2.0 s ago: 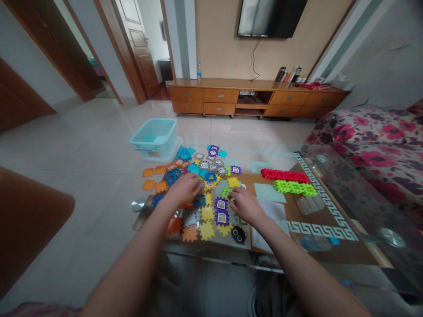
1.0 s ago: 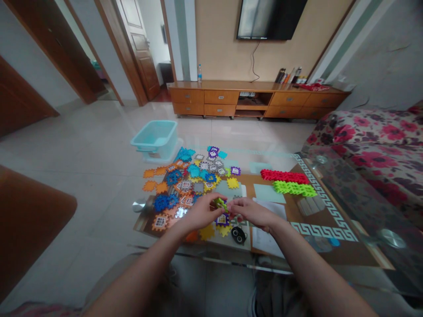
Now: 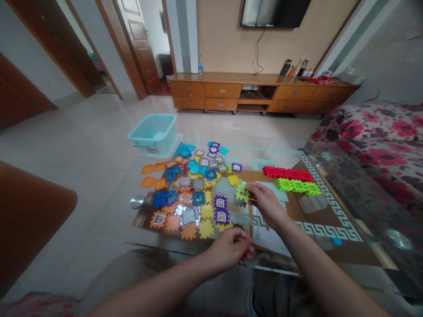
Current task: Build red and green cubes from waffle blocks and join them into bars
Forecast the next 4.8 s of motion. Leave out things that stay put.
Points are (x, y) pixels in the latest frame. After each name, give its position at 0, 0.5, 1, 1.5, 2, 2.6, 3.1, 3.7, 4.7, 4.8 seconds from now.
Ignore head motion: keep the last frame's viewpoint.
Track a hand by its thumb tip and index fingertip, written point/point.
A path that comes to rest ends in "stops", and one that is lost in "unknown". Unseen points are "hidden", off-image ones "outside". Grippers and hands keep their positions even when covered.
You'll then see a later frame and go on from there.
green waffle block: (243, 193) (241, 196) (235, 207) (220, 204) (218, 204) (220, 204) (221, 206) (228, 212) (224, 199) (224, 198)
green waffle block: (229, 168) (229, 168) (229, 168) (229, 168) (229, 168) (223, 185) (224, 192) (225, 193) (241, 183) (241, 182)
purple block with white window: (237, 166) (237, 166) (237, 166) (237, 166) (237, 166) (232, 179) (232, 183) (235, 187) (238, 200) (238, 200)
yellow waffle block: (233, 180) (233, 180) (233, 180) (233, 179) hidden hidden hidden hidden (248, 202) (248, 202)
left hand: (252, 242)/(252, 243) (234, 220)/(236, 216) (238, 208)/(233, 204) (221, 197)/(218, 199) (226, 204)/(222, 201) (229, 207)/(226, 203) (228, 207)/(226, 203) (236, 214)/(234, 211) (216, 196)/(225, 195) (217, 196)/(224, 193)
right hand: (246, 185)/(245, 188) (243, 189)/(241, 188) (232, 199)/(230, 198) (234, 183)/(231, 179) (228, 183)/(228, 173) (230, 192)/(227, 190) (230, 199)/(225, 193) (228, 199)/(226, 197) (247, 180)/(247, 178) (245, 183)/(247, 177)

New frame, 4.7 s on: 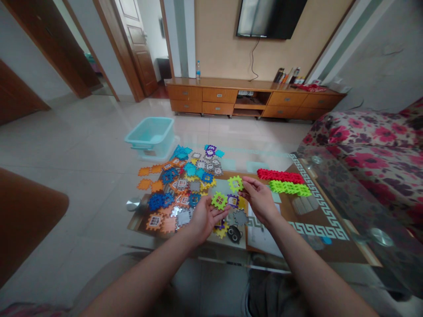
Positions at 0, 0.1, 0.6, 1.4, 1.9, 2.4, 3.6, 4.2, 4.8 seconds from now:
green waffle block: (219, 201) (219, 199) (218, 197) (226, 197) (228, 200) (227, 202) (226, 209) (230, 200) (249, 207)
green waffle block: (235, 184) (235, 183) (233, 192) (231, 201) (230, 202) (229, 204) (226, 209) (231, 200) (250, 207)
left hand: (212, 198)/(220, 196) (213, 198)/(220, 195) (221, 197)/(221, 197) (228, 197)/(230, 199) (226, 197)/(227, 197) (227, 200)/(227, 199) (226, 199)/(228, 201) (233, 205)/(229, 204) (238, 230)/(235, 220)
right hand: (241, 182)/(241, 180) (239, 185)/(241, 179) (235, 190)/(235, 186) (231, 194)/(228, 190) (231, 195)/(226, 190) (229, 198)/(224, 189) (228, 216)/(223, 201) (233, 209)/(229, 200) (249, 215)/(247, 200)

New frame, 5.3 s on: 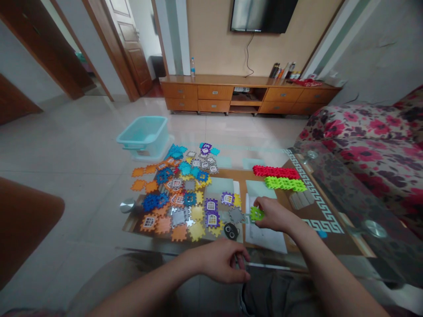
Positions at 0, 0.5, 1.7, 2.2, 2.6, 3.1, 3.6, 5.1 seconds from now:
small stack of green waffle blocks: (272, 182) (272, 182) (272, 182) (273, 181) (271, 181) (264, 184) (263, 185) (246, 197)
left hand: (250, 283)/(251, 267) (245, 220)/(251, 202) (268, 190)/(266, 177) (272, 190)/(266, 179) (270, 190)/(265, 181) (261, 192)/(257, 185) (260, 192)/(260, 187) (253, 206)/(249, 193)
right hand: (261, 221)/(255, 209) (255, 231)/(252, 210) (276, 194)/(276, 198) (276, 195)/(280, 199) (276, 194)/(276, 199) (275, 193)/(270, 192) (271, 191)/(265, 185) (252, 197)/(251, 194)

